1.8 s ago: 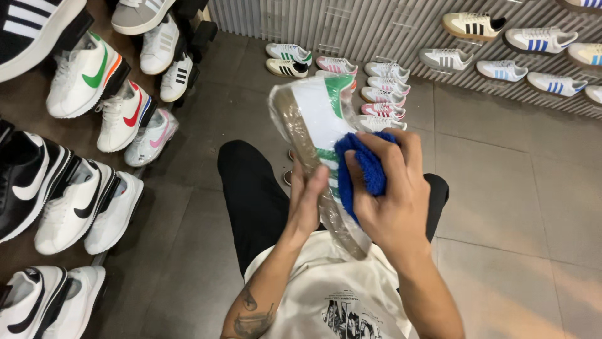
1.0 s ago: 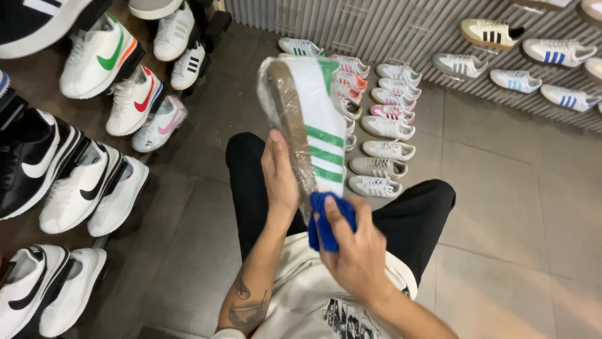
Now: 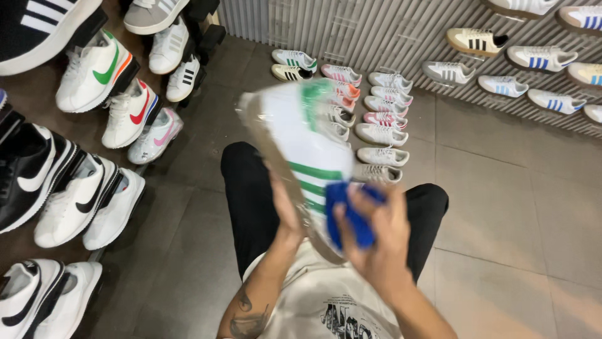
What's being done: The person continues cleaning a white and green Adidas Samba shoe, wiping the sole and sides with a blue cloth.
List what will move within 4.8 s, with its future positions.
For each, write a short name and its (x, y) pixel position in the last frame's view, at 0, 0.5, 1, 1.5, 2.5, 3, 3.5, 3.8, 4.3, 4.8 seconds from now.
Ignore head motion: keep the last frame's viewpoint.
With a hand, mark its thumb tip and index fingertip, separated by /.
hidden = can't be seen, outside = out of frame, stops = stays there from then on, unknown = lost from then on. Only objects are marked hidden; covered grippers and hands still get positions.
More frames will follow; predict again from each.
plastic-wrapped white sneaker with green stripes: (306, 165) (303, 187) (326, 171) (348, 173) (341, 189) (324, 174) (298, 169) (300, 176) (323, 156) (301, 145)
blue cloth: (353, 213) (343, 199) (369, 186) (381, 179) (394, 164) (344, 228) (343, 245) (352, 241) (380, 239) (346, 238)
left hand: (274, 174)/(292, 156) (316, 168)/(334, 151) (296, 169)/(327, 158) (333, 178)/(340, 161) (312, 174)/(340, 176) (300, 157)/(330, 155) (266, 153)/(296, 140) (271, 160)/(305, 148) (279, 143)/(314, 142) (264, 138)/(290, 138)
right hand: (345, 216)/(356, 196) (335, 200)/(344, 182) (355, 189)/(371, 171) (362, 179)/(381, 164) (380, 168)/(391, 150) (333, 225)/(343, 206) (328, 247)/(341, 222) (344, 235)/(355, 215) (362, 239)/(379, 224) (338, 241)/(325, 245)

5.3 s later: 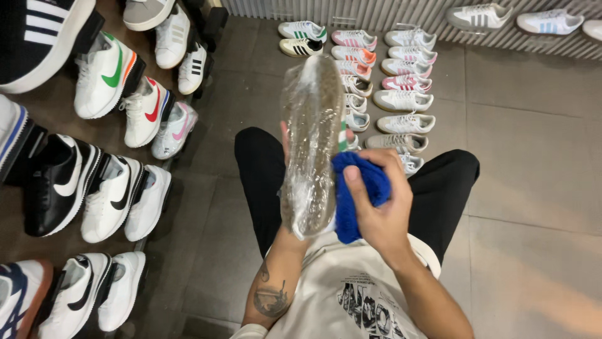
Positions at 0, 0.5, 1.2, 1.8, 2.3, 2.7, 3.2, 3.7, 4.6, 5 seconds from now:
plastic-wrapped white sneaker with green stripes: (313, 149) (322, 154) (309, 120) (327, 158) (328, 156) (345, 135) (335, 139) (310, 143) (337, 168) (337, 175)
blue cloth: (359, 191) (365, 147) (381, 186) (422, 147) (425, 147) (349, 175) (348, 200) (421, 241) (344, 203) (367, 157)
left hand: (281, 131)/(342, 130) (293, 125)/(342, 113) (292, 136)/(286, 119) (369, 179)/(338, 149) (369, 184)/(356, 163) (351, 173)/(350, 161) (340, 169)/(336, 149) (270, 136)/(281, 123) (306, 145)/(321, 156) (314, 161)/(346, 155)
right hand: (344, 183)/(353, 171) (353, 120)/(364, 119) (405, 160)/(406, 161) (423, 133)/(435, 132) (407, 136)/(421, 125) (342, 178)/(342, 157) (340, 216)/(332, 192) (411, 239)/(415, 222) (341, 194)/(345, 179) (350, 154)/(364, 142)

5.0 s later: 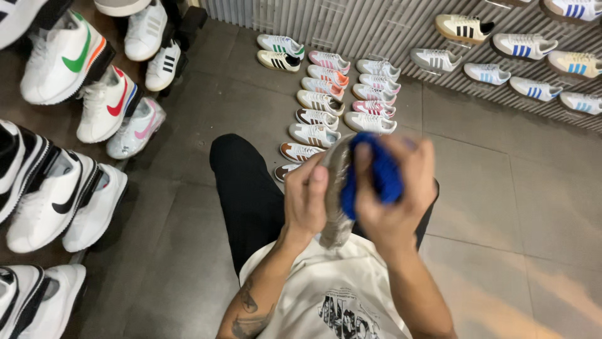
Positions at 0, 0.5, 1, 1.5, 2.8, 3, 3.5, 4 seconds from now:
plastic-wrapped white sneaker with green stripes: (337, 188) (337, 175) (330, 202) (337, 214) (326, 207) (299, 187) (311, 178) (299, 181)
blue cloth: (373, 173) (323, 223) (373, 197) (385, 187) (365, 184) (345, 205) (323, 233) (341, 213)
left hand: (320, 174)/(342, 170) (303, 181)/(331, 175) (299, 159)/(320, 185) (335, 149)/(356, 164) (291, 151)/(327, 144) (258, 145)/(300, 137) (265, 151)/(298, 160) (244, 146)/(280, 134)
right hand: (357, 169)/(372, 159) (323, 205)/(333, 186) (363, 185)/(375, 169) (393, 187)/(393, 160) (349, 180)/(365, 163) (343, 198)/(357, 180) (325, 235)/(320, 213) (334, 210)/(339, 193)

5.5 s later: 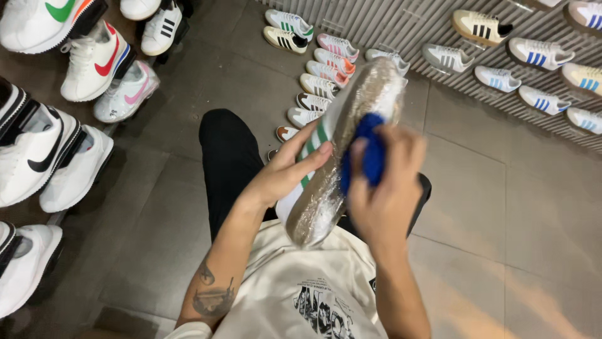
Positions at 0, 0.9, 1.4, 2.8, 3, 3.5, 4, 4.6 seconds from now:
plastic-wrapped white sneaker with green stripes: (339, 153) (330, 131) (314, 109) (269, 118) (357, 165) (274, 120) (287, 125) (304, 124)
blue cloth: (365, 153) (336, 211) (320, 230) (373, 252) (405, 249) (372, 246) (359, 254) (363, 251)
left hand: (329, 153)/(340, 125) (311, 139)/(317, 110) (299, 140)/(302, 108) (249, 167)/(244, 144) (306, 182)/(311, 168) (264, 140)/(308, 128) (260, 127)/(320, 132) (275, 136)/(311, 125)
right hand: (363, 161)/(380, 146) (333, 203)/(345, 176) (317, 226)/(325, 192) (357, 248)/(364, 230) (395, 236)/(406, 220) (354, 248)/(359, 230) (349, 253)/(354, 237) (345, 250)/(348, 232)

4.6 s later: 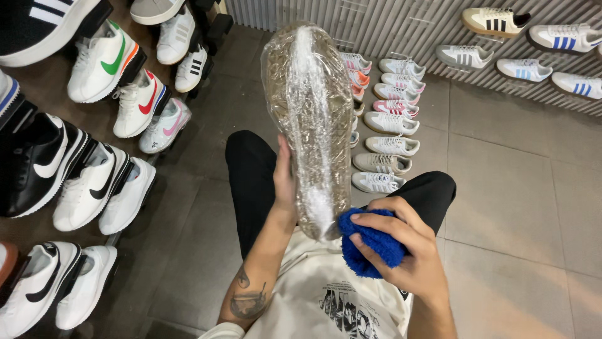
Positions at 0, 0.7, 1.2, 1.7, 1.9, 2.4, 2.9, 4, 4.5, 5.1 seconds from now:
plastic-wrapped white sneaker with green stripes: (310, 132) (273, 114) (276, 114) (280, 116) (279, 115) (250, 133) (277, 141) (219, 134) (251, 124) (275, 150)
blue cloth: (371, 241) (389, 208) (401, 204) (399, 205) (394, 207) (353, 226) (359, 205) (355, 182) (343, 203) (336, 194)
left hand: (285, 145)/(318, 132) (252, 139)/(251, 115) (254, 146)/(257, 120) (261, 149)/(261, 117) (259, 150)/(259, 116) (260, 190)/(246, 168) (293, 187)/(271, 165) (250, 183)/(227, 173) (257, 139)/(247, 131) (267, 169)/(256, 160)
right hand: (354, 242)/(355, 224) (372, 215)/(375, 201) (387, 203)/(391, 190) (385, 204)/(388, 192) (379, 207)/(384, 194) (350, 212)/(360, 207) (353, 188)/(361, 185) (346, 175)/(351, 165) (337, 194)/(343, 187) (339, 155)/(340, 147)

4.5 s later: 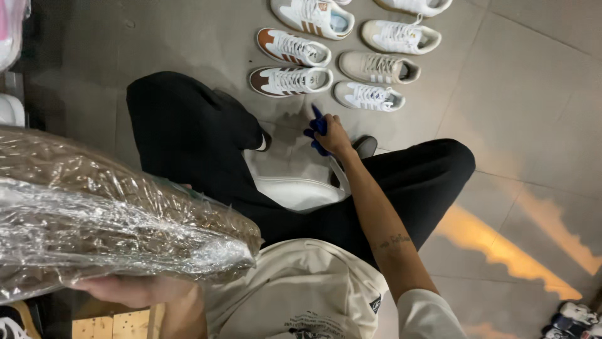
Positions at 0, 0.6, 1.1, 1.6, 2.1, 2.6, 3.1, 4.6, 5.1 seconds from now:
plastic-wrapped white sneaker with green stripes: (103, 215) (198, 159) outside (324, 159) (326, 22) outside hidden hidden hidden
blue cloth: (318, 132) (310, 120) stops
left hand: (133, 230)/(80, 292) (187, 207)/(165, 180) outside/(247, 323) (168, 165)/(201, 121) (260, 6)/(258, 43) outside unknown
right hand: (311, 136)/(319, 122) (316, 112)/(319, 93) outside (374, 197)/(405, 122) (384, 39)/(375, 15) outside unknown

